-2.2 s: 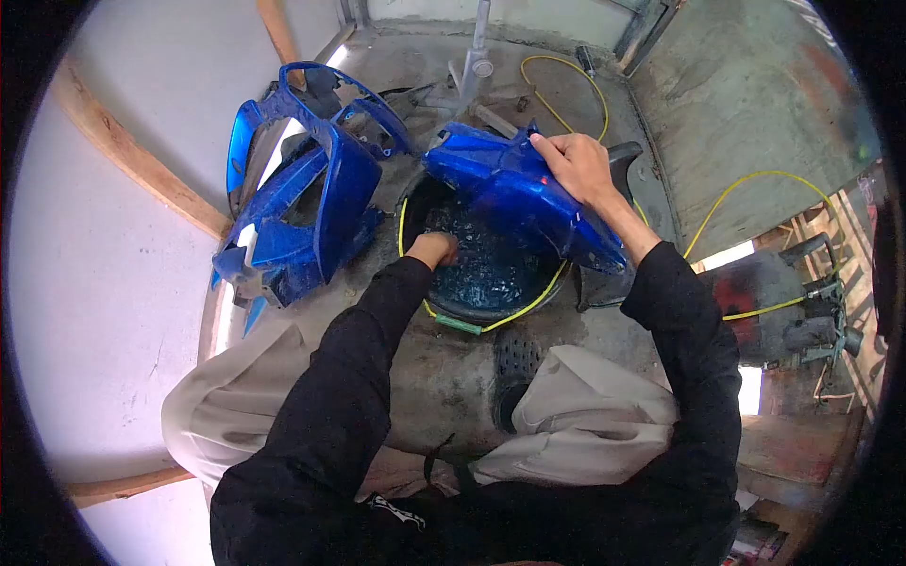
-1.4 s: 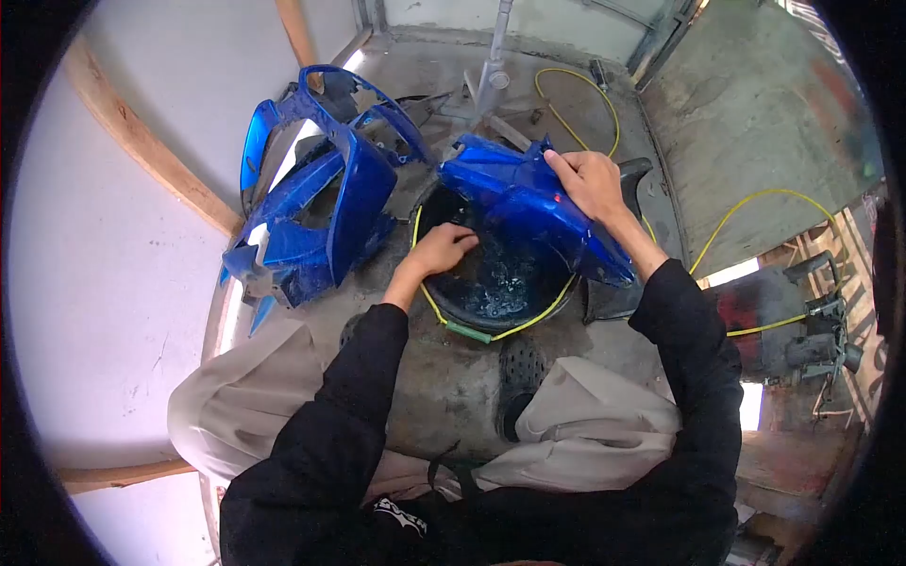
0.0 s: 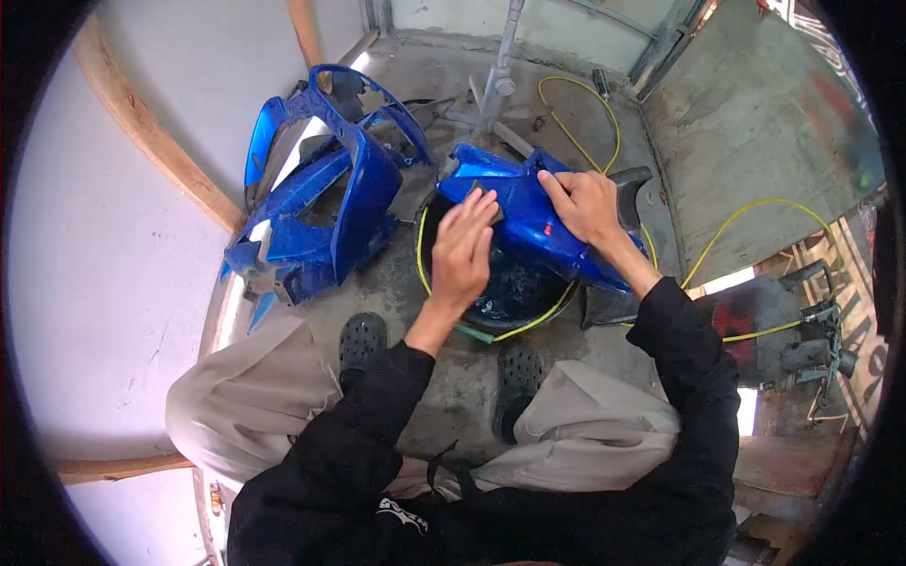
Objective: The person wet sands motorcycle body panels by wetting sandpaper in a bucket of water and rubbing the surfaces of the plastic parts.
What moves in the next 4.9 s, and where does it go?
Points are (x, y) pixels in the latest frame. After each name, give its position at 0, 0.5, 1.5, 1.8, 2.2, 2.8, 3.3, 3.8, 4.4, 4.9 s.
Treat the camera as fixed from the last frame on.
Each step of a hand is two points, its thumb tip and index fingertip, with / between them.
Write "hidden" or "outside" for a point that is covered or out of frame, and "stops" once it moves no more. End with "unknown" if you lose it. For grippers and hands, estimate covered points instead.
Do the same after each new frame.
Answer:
small glossy blue motorcycle panel: (529, 214) (527, 215) (521, 234) (522, 233) (527, 231) (526, 223) (527, 216) stops
folded dark gray sandpaper: (484, 201) (475, 199) (462, 204) (467, 200) (483, 196) (466, 199) (445, 201) (492, 209) (496, 215) (449, 193)
left hand: (484, 225)/(495, 203) (474, 217)/(485, 202) (457, 209)/(463, 200) (462, 205)/(469, 201) (481, 202)/(491, 196) (463, 213)/(472, 192) (444, 218)/(445, 192) (483, 231)/(493, 209) (484, 238)/(494, 213) (448, 206)/(448, 187)
right hand: (541, 175)/(559, 197) (538, 178)/(558, 200) (526, 200)/(547, 218) (527, 198)/(549, 217) (530, 192)/(550, 212) (533, 184)/(552, 204) (537, 180)/(554, 200) stops

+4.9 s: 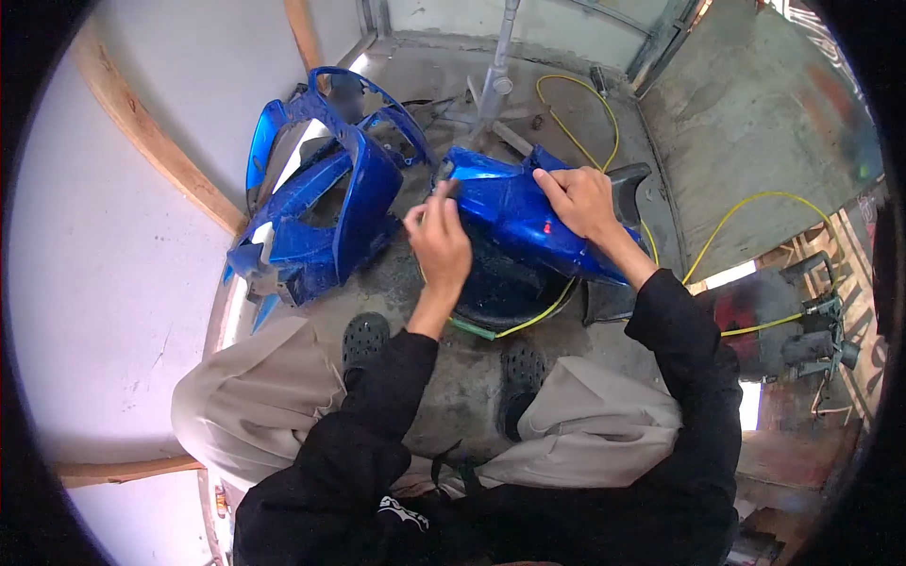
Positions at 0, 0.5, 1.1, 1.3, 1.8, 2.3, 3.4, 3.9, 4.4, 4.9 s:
folded dark gray sandpaper: (449, 191) (466, 198) (473, 201) (492, 204) (438, 198) (413, 206) (414, 197) (458, 200) (483, 206) (482, 202)
left hand: (448, 203)/(447, 185) (455, 210)/(458, 201) (464, 214)/(466, 191) (485, 220)/(493, 199) (427, 206)/(430, 198) (396, 192)/(393, 187) (413, 197)/(408, 193) (457, 215)/(455, 204) (473, 226)/(478, 219) (492, 223)/(490, 217)

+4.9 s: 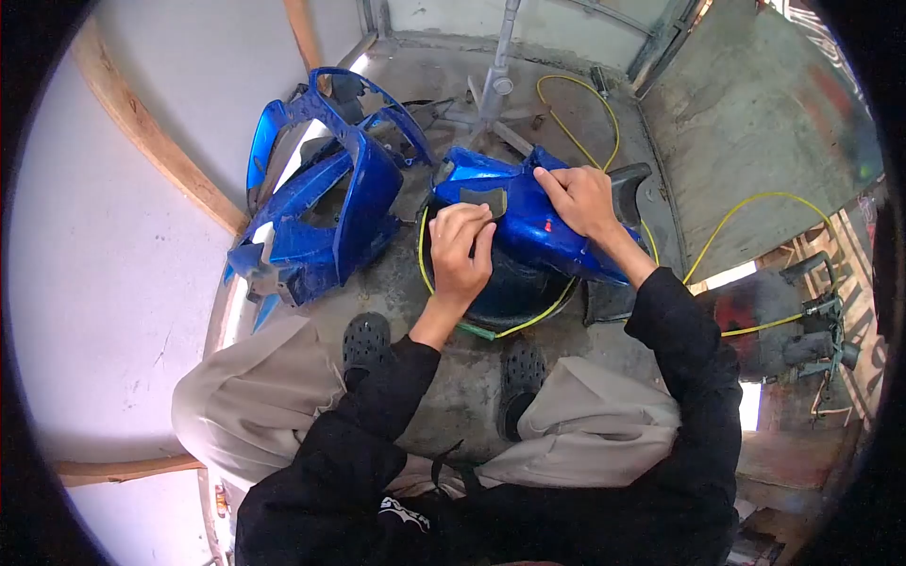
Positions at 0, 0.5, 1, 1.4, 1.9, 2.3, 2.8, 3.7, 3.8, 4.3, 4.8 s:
folded dark gray sandpaper: (483, 202) (434, 200) (472, 193) (451, 196) (484, 208) (452, 190) (485, 204) (485, 204) (439, 202) (486, 203) (474, 194)
left hand: (492, 223)/(490, 217) (430, 203)/(428, 201) (476, 208)/(474, 200) (460, 209)/(458, 204) (489, 225)/(485, 219) (455, 200)/(452, 194) (494, 223)/(488, 215) (490, 220)/(487, 216) (458, 199)/(452, 197) (489, 221)/(488, 213) (482, 209)/(478, 210)

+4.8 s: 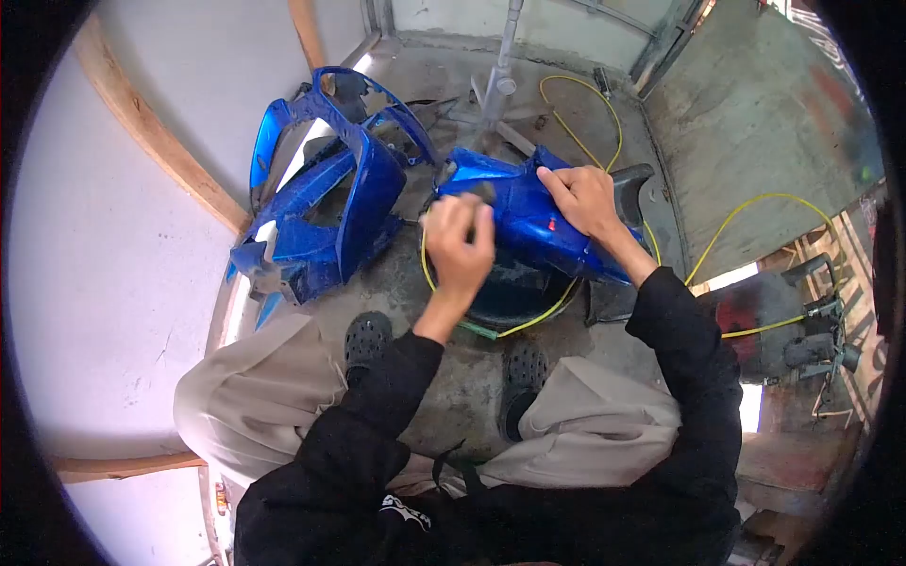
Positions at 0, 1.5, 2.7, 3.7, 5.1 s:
folded dark gray sandpaper: (477, 194) (483, 196) (457, 192) (492, 203) (499, 203)
left hand: (484, 208)/(480, 209) (484, 208)/(478, 217) (458, 193)/(454, 210) (484, 212)/(486, 207) (497, 214)/(499, 209)

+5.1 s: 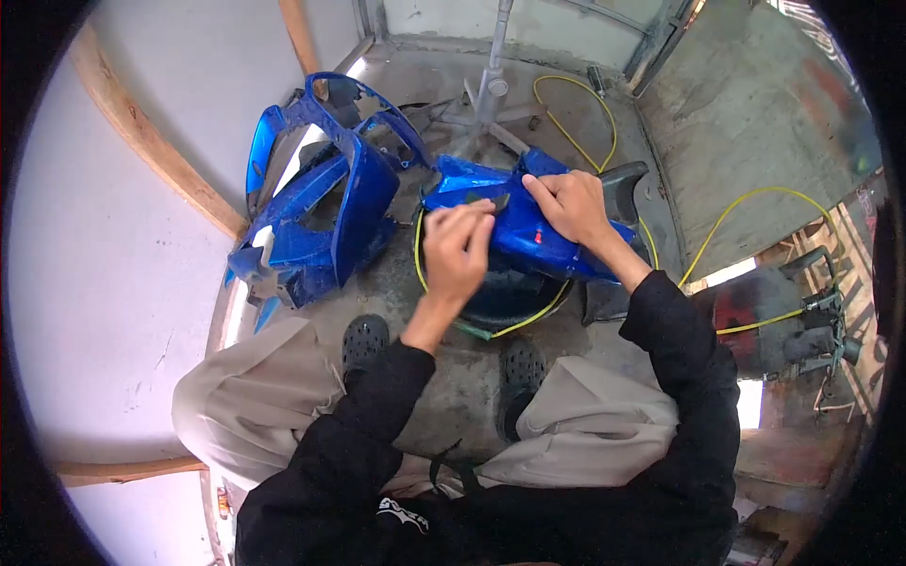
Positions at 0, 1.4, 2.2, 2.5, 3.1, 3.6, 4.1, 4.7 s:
folded dark gray sandpaper: (488, 204) (447, 185) (484, 196) (473, 190) (453, 185) (493, 194) (476, 179) (466, 168)
left hand: (487, 214)/(489, 210) (449, 202)/(454, 189) (484, 226)/(490, 211) (469, 207)/(474, 196) (449, 194)/(456, 188) (480, 203)/(483, 200) (478, 186)/(477, 185) (479, 178)/(479, 174)

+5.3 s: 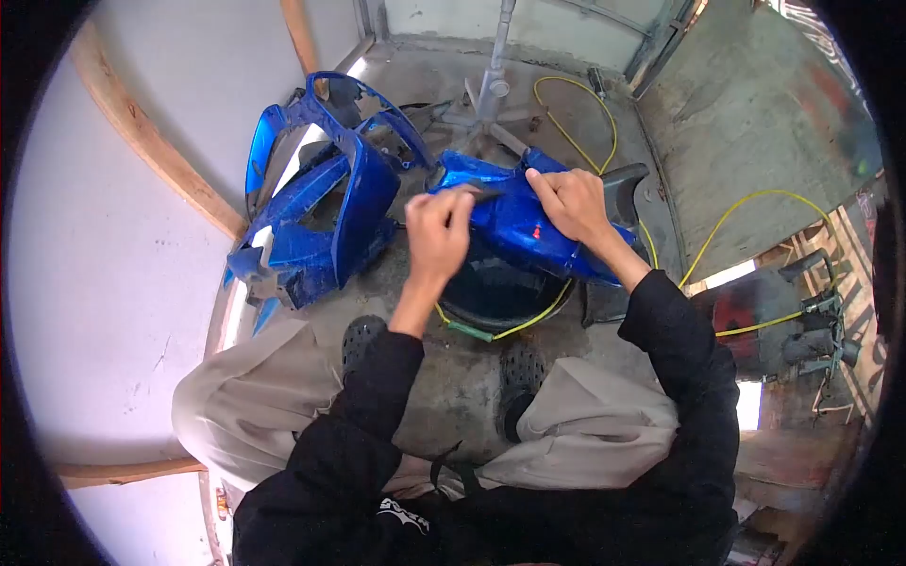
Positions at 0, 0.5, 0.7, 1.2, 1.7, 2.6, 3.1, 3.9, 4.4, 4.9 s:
folded dark gray sandpaper: (481, 194) (434, 189) (484, 200) (490, 203) (476, 192) (507, 193) (449, 186) (397, 187) (420, 191) (411, 202)
left hand: (471, 194)/(474, 194) (435, 205)/(435, 187) (470, 223)/(471, 206) (474, 216)/(482, 207) (466, 199)/(467, 196) (494, 203)/(499, 198) (449, 210)/(449, 188) (374, 186)/(379, 188) (416, 184)/(426, 190) (413, 201)/(410, 195)

